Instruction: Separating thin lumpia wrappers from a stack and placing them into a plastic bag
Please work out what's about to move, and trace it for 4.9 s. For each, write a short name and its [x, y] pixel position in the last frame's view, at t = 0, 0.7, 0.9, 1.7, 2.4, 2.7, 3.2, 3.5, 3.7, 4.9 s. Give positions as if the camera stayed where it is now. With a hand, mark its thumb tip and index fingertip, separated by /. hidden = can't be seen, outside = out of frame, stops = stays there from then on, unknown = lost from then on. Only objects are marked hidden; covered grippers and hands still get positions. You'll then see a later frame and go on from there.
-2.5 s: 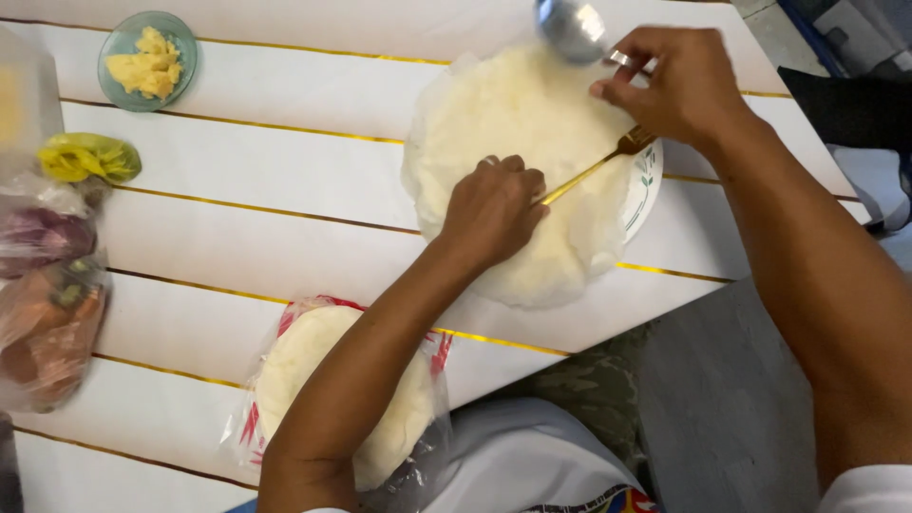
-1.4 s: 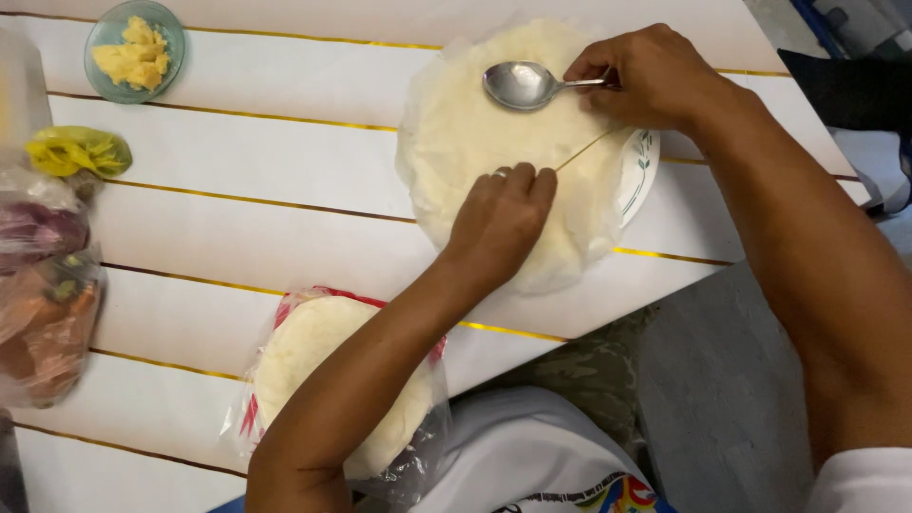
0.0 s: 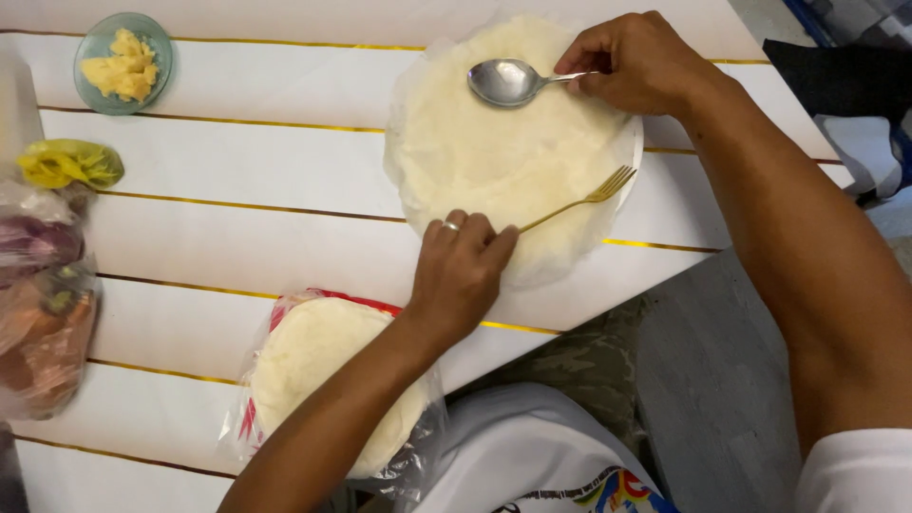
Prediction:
gold fork: [573, 205] [589, 191] [592, 191] [550, 190] stops
lumpia wrapper stack with red-printed plastic bag: [338, 382] [338, 382] [338, 382] [338, 382] [297, 405] [306, 402] [304, 407] [294, 414] [294, 414] [313, 390]
left hand: [475, 235]/[503, 237] [493, 220]/[529, 202] [493, 219]/[533, 198] [338, 316]/[331, 285] [366, 477]/[323, 436] [347, 459]/[315, 436] [348, 483]/[314, 459] [328, 486]/[294, 489] [311, 491]/[272, 498] [333, 462]/[288, 438]
right hand: [578, 86]/[560, 79] [584, 93]/[560, 82] [586, 105]/[568, 87] unknown

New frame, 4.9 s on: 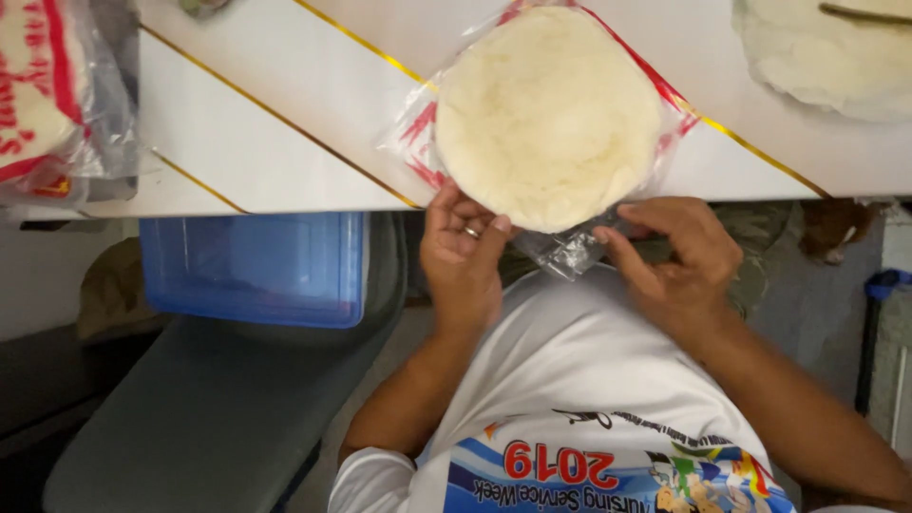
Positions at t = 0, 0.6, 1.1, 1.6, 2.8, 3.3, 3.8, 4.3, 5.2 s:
lumpia wrapper stack with red-printed plastic bag: [547, 118] [561, 113] [579, 110] [587, 107] [557, 84] [530, 83] [498, 101] [496, 104] [502, 107]
left hand: [502, 219]/[455, 177] [493, 217]/[429, 174] [595, 226]/[579, 189] [590, 212]/[582, 195] [552, 201]/[538, 166] [524, 191]/[509, 147] [565, 185]/[545, 144] [572, 180]/[559, 171] [560, 165]/[555, 172]
right hand: [600, 232]/[618, 213] [623, 195]/[607, 203] [600, 204]/[589, 201] [617, 187]/[609, 188] [604, 160]/[626, 111] [639, 130]/[606, 107] [616, 148]/[584, 108] [600, 173]/[558, 142] [583, 173]/[557, 148]

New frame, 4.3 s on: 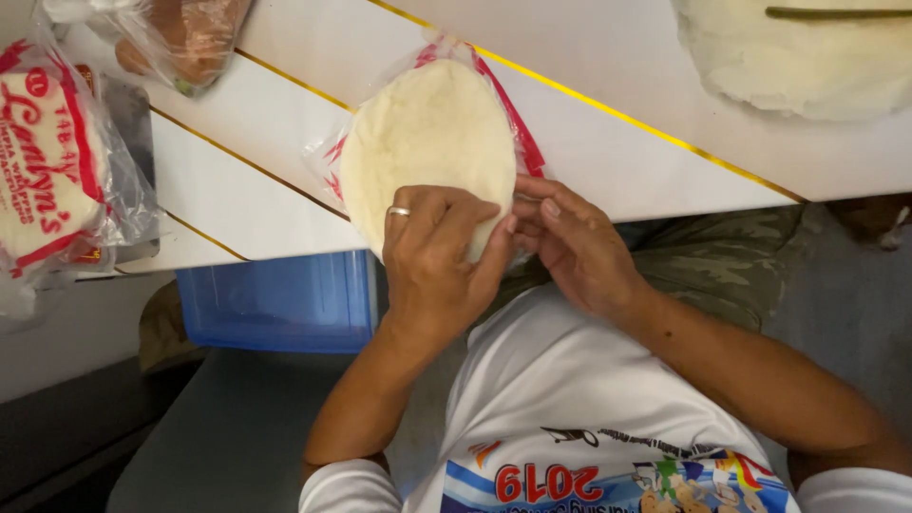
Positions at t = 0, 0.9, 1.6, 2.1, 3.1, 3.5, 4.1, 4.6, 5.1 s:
left hand: [508, 222]/[495, 215] [500, 207]/[495, 215] [522, 215]/[485, 184] [489, 198]/[483, 204] [461, 187]/[462, 184] [481, 205]/[472, 189] [479, 216]/[475, 210] [458, 213]/[451, 204] [448, 210]/[439, 197]
right hand: [547, 207]/[509, 179] [536, 206]/[514, 181] [507, 214]/[513, 193] [503, 217]/[511, 192] [505, 218]/[532, 153] [504, 215]/[531, 150] [506, 210]/[532, 151] [495, 201]/[521, 137] [473, 208]/[509, 132]

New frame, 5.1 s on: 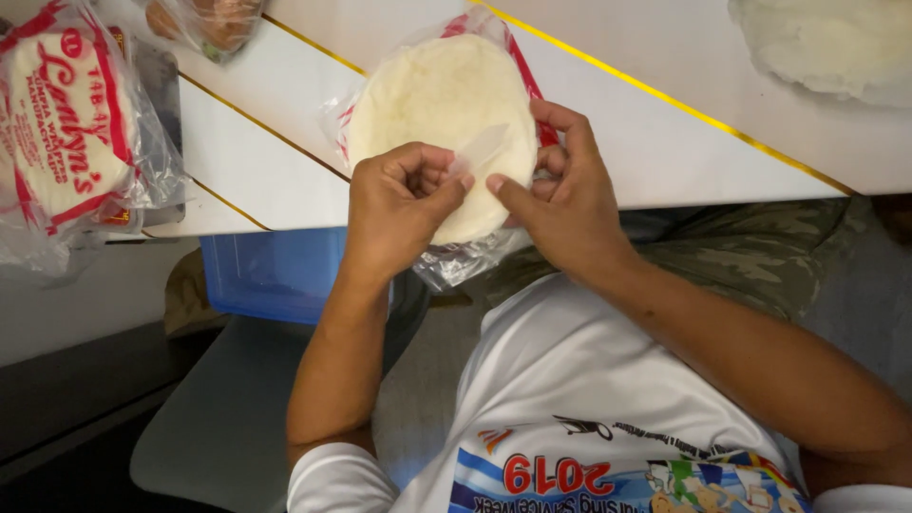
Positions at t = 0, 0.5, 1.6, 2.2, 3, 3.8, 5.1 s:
lumpia wrapper stack with red-printed plastic bag: [443, 135] [441, 136] [436, 136] [443, 131] [455, 130] [507, 107] [517, 103]
left hand: [469, 185]/[461, 170] [465, 183]/[458, 166] [473, 168]/[439, 192] [478, 156]/[447, 176] [490, 171]/[476, 169] [541, 163]/[527, 174] [576, 146]/[559, 157]
right hand: [495, 183]/[536, 105] [497, 188]/[534, 106] [491, 181]/[525, 109] [505, 176]/[533, 101] [587, 155]/[586, 139] [545, 243]/[544, 203] [555, 244]/[559, 199]

